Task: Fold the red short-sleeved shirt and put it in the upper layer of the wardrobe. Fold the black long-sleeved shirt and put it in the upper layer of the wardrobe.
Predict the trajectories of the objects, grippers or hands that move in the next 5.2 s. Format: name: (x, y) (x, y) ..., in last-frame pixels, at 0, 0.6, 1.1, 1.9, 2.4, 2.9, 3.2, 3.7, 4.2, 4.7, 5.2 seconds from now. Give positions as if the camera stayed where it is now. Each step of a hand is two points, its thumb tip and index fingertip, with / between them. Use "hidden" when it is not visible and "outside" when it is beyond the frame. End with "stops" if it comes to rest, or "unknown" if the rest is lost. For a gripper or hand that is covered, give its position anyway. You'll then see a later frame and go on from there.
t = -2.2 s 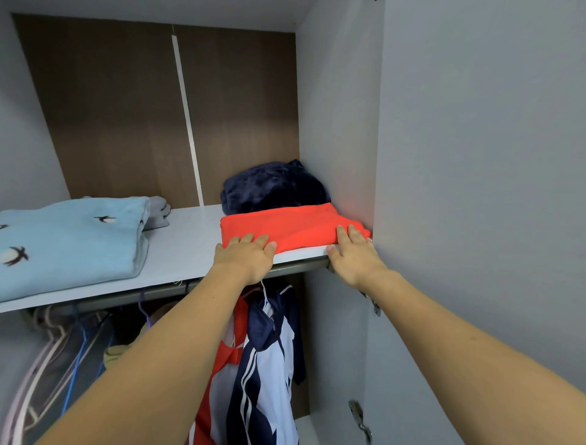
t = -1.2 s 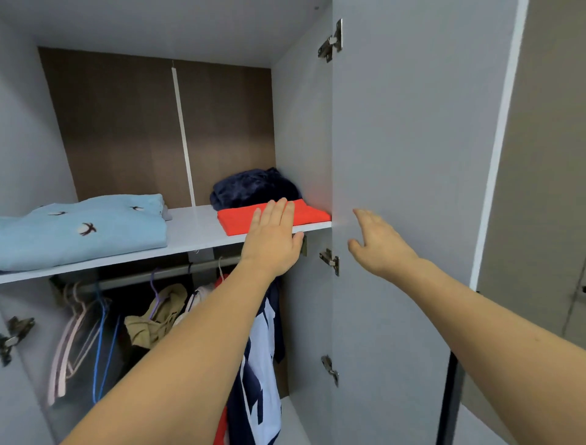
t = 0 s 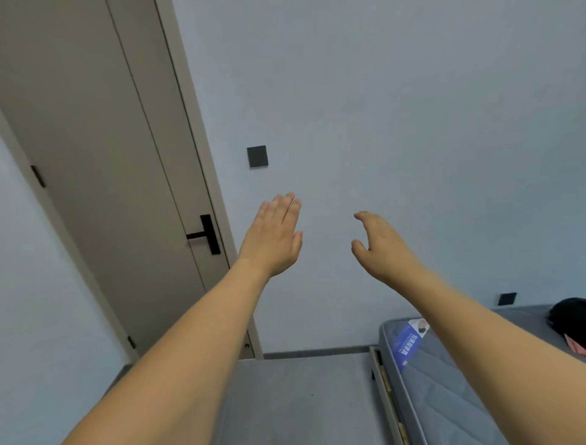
black long-sleeved shirt with a bear-print sleeve: (570, 316) (570, 316) (570, 316) outside outside outside outside outside outside outside outside
left hand: (300, 229)/(294, 197) (454, 240)/(455, 221) (539, 270)/(546, 255) outside outside outside (566, 380)/(574, 376) outside (567, 422)/(571, 424) outside outside
right hand: (356, 240)/(358, 214) (514, 269)/(521, 254) outside outside outside outside outside outside outside outside unknown

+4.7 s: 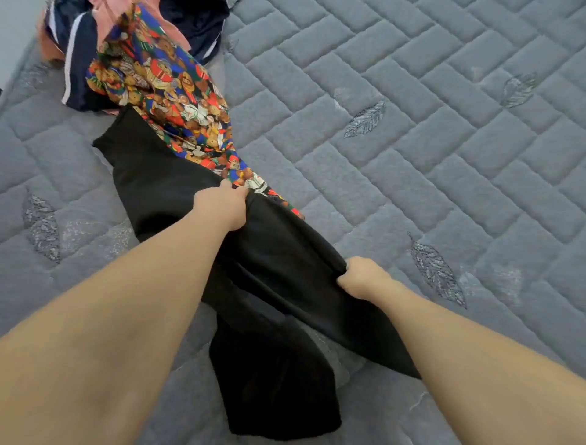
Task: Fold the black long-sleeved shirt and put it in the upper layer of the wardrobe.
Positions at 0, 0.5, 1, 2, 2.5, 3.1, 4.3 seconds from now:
black long-sleeved shirt with a bear-print sleeve: (252, 261) (412, 213) outside (542, 263) (516, 254) (531, 298) outside
left hand: (235, 206)/(242, 188) (481, 216)/(488, 214) outside (378, 263)/(352, 243) (412, 289)/(411, 279) outside/(428, 440) outside
right hand: (342, 279)/(343, 280) outside outside (513, 372)/(527, 387) (548, 352)/(538, 351) outside outside

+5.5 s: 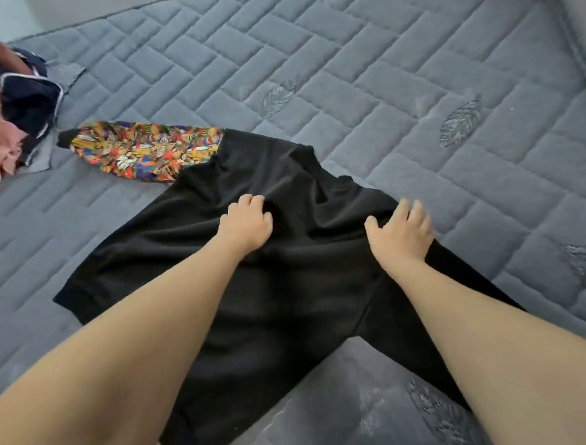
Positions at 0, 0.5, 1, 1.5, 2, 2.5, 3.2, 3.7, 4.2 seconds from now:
black long-sleeved shirt with a bear-print sleeve: (275, 280) (287, 261) (319, 222) (315, 228) (290, 224) (252, 218) (235, 211) (234, 209) (239, 208)
left hand: (266, 213)/(259, 200) (299, 145)/(294, 143) (340, 136)/(326, 116) (346, 186)/(346, 160) (289, 151)/(282, 133) (168, 130)/(175, 151) (145, 106)/(148, 113) (161, 114)/(167, 122) (219, 120)/(213, 117)
right hand: (368, 218)/(406, 199) (362, 186)/(360, 189) (403, 165)/(415, 143) (404, 163)/(418, 143) (386, 158)/(401, 136) (260, 164)/(267, 139) stops

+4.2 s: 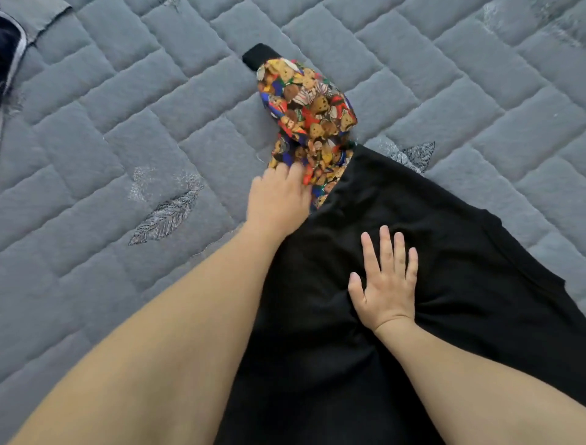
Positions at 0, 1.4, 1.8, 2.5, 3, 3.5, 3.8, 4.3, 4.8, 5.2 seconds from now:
black long-sleeved shirt with a bear-print sleeve: (320, 353) (307, 303) (302, 307) (323, 334) (326, 393) (353, 430) (360, 441) outside outside (399, 435)
right hand: (356, 273)/(370, 234) (336, 190)/(355, 158) (336, 188)/(356, 158) (332, 187)/(352, 154) (378, 354)/(385, 311) outside outside outside outside (505, 394)/(534, 355)

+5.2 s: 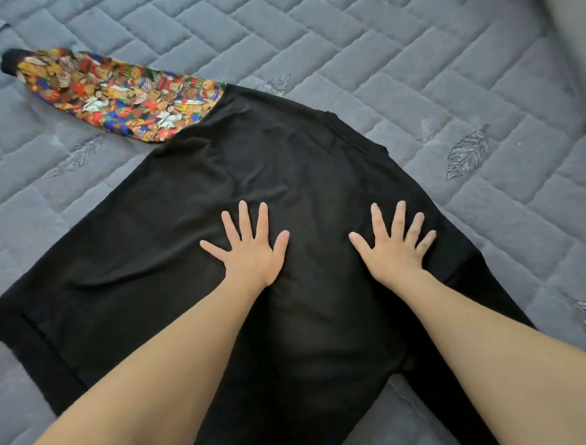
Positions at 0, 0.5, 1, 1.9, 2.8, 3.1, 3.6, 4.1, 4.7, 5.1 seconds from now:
black long-sleeved shirt with a bear-print sleeve: (279, 284) (294, 243) (293, 233) (292, 237) (254, 266) (253, 254) (238, 240) (220, 229) (199, 224) (182, 231)
left hand: (283, 231)/(261, 205) (302, 131)/(294, 111) (311, 125)/(319, 108) (291, 155)/(298, 144) (270, 182)/(286, 170) (265, 165)/(278, 150) (260, 167)/(274, 153) (242, 131)/(238, 105) (228, 125)/(234, 103) (128, 115)/(112, 133)
right hand: (353, 233)/(377, 205) (380, 178)/(405, 171) (388, 182)/(403, 172) (389, 189)/(396, 170) (335, 201)/(362, 213) (339, 216)/(369, 203) (298, 170)/(319, 154) (296, 169)/(318, 156) (257, 171)/(278, 153) (251, 169)/(273, 152)

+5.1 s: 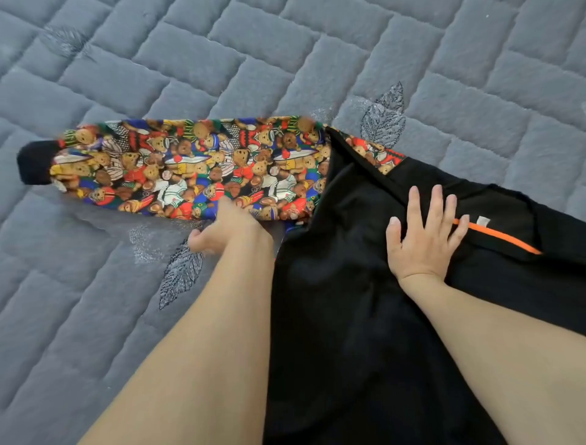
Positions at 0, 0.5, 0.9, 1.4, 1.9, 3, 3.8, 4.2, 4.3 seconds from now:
black long-sleeved shirt with a bear-print sleeve: (366, 330) (369, 319) (373, 319) (378, 342) (463, 397) (492, 375) (577, 426) outside outside
left hand: (226, 197)/(205, 223) (313, 244)/(318, 233) (286, 187)/(287, 189) (316, 191)/(304, 181) (509, 317)/(532, 289) (539, 320)/(514, 251) outside outside outside
right hand: (398, 220)/(420, 192) (402, 220)/(421, 191) (405, 219)/(422, 191) (410, 217)/(417, 190) outside outside outside outside outside

